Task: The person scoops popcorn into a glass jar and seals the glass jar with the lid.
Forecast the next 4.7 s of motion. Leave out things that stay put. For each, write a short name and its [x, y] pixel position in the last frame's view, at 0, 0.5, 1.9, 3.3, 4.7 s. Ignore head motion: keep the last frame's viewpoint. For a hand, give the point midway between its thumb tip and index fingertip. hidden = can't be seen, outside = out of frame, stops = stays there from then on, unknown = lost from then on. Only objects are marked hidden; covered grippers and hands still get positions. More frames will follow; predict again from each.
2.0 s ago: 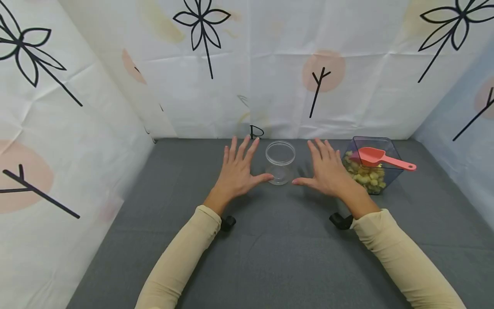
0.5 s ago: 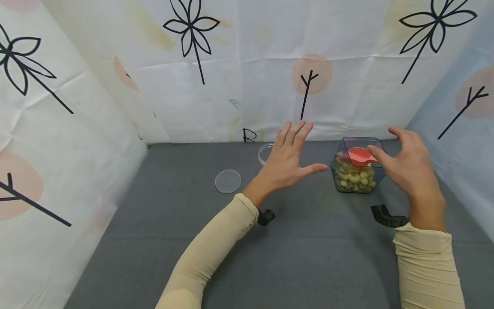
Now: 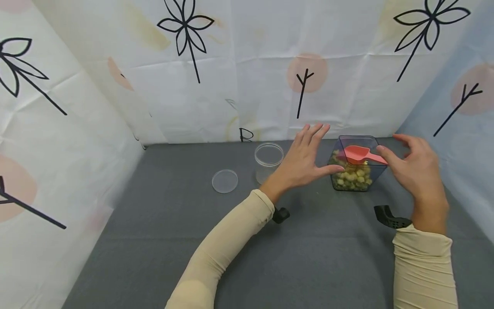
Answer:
pink plastic scoop: [364, 155] [364, 155] [370, 152] [371, 143] [367, 155]
left hand: [336, 147] [347, 148] [358, 148] stops
right hand: [389, 141] [389, 148] [390, 154] [380, 139] [387, 142]

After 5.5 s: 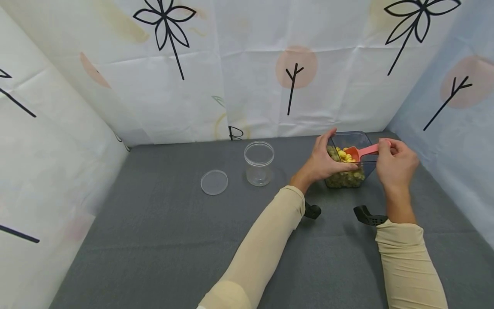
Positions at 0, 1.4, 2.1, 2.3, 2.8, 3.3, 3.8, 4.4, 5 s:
pink plastic scoop: [359, 153] [365, 152] [364, 153] [367, 152] [374, 149] [377, 147] [381, 142] [373, 137] [348, 132]
scoopful of yellow popcorn: [347, 157] [350, 154] [351, 155] [351, 152] [358, 148] [361, 145] [364, 140] [356, 136] [332, 132]
left hand: [348, 146] [347, 146] [347, 146] [347, 146] [347, 146] [347, 146] [346, 140] [330, 131] [313, 130]
right hand: [382, 139] [392, 141] [388, 142] [392, 142] [402, 143] [407, 140] [414, 136] [405, 131] [376, 121]

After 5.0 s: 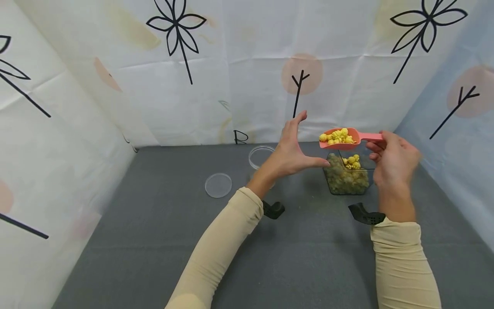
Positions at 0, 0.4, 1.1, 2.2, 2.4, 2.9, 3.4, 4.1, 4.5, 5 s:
pink plastic scoop: [353, 138] [336, 135] [302, 140] [291, 146] [289, 146] [288, 145] [285, 146] [287, 145] [295, 141] [312, 133]
scoopful of yellow popcorn: [337, 137] [320, 135] [288, 141] [277, 148] [276, 148] [271, 154] [263, 180] stops
left hand: [318, 135] [302, 135] [274, 142] [270, 152] [270, 153] [269, 154] [270, 154] [270, 154] [270, 154] [269, 148]
right hand: [382, 128] [362, 125] [327, 128] [313, 133] [312, 133] [310, 130] [302, 130] [304, 130] [316, 128] [335, 123]

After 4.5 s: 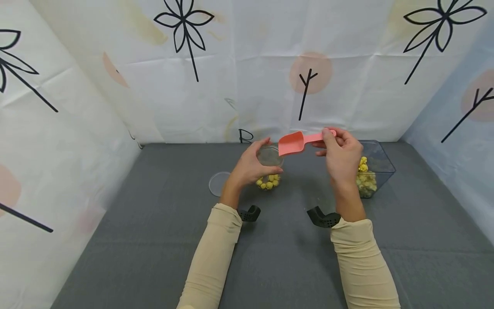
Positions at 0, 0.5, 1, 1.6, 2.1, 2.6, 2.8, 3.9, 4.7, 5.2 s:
pink plastic scoop: [302, 141] [320, 133] [349, 129] [379, 130] [381, 140] [377, 146] [376, 148] [366, 155] [369, 157] [367, 159]
left hand: [276, 154] [275, 148] [295, 145] [336, 152] [348, 152] [357, 153] stops
right hand: [325, 128] [344, 123] [378, 121] [413, 119] [405, 123] [386, 129] [381, 131] [369, 142] [381, 139] [380, 142]

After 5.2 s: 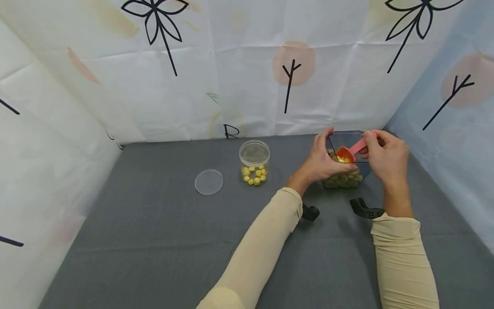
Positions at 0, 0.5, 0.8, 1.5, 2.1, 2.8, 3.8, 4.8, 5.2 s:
pink plastic scoop: [352, 151] [357, 151] [359, 152] [363, 152] [365, 152] [363, 152] [368, 151] [373, 145] [374, 140]
scoopful of yellow popcorn: hidden [344, 159] [344, 159] [346, 158] [348, 158] [349, 156] [352, 153] [358, 146] [357, 141]
right hand: [364, 134] [376, 133] [381, 135] [385, 136] [388, 137] [383, 138] [389, 139] [398, 133] [400, 128]

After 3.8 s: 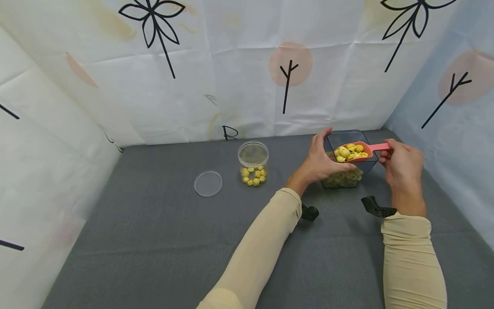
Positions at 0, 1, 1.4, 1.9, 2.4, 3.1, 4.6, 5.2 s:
pink plastic scoop: [367, 150] [371, 144] [372, 139] [362, 132] [339, 127] [303, 125] [279, 138] [276, 140]
scoopful of yellow popcorn: [350, 153] [356, 145] [356, 140] [345, 133] [323, 128] [288, 127] [266, 141] [265, 145]
left hand: [344, 145] [342, 143] [340, 140] [320, 131] [307, 126] [276, 124] [258, 147] [259, 147]
right hand: [387, 138] [396, 132] [398, 127] [388, 121] [363, 114] [326, 113] [299, 124] [297, 124]

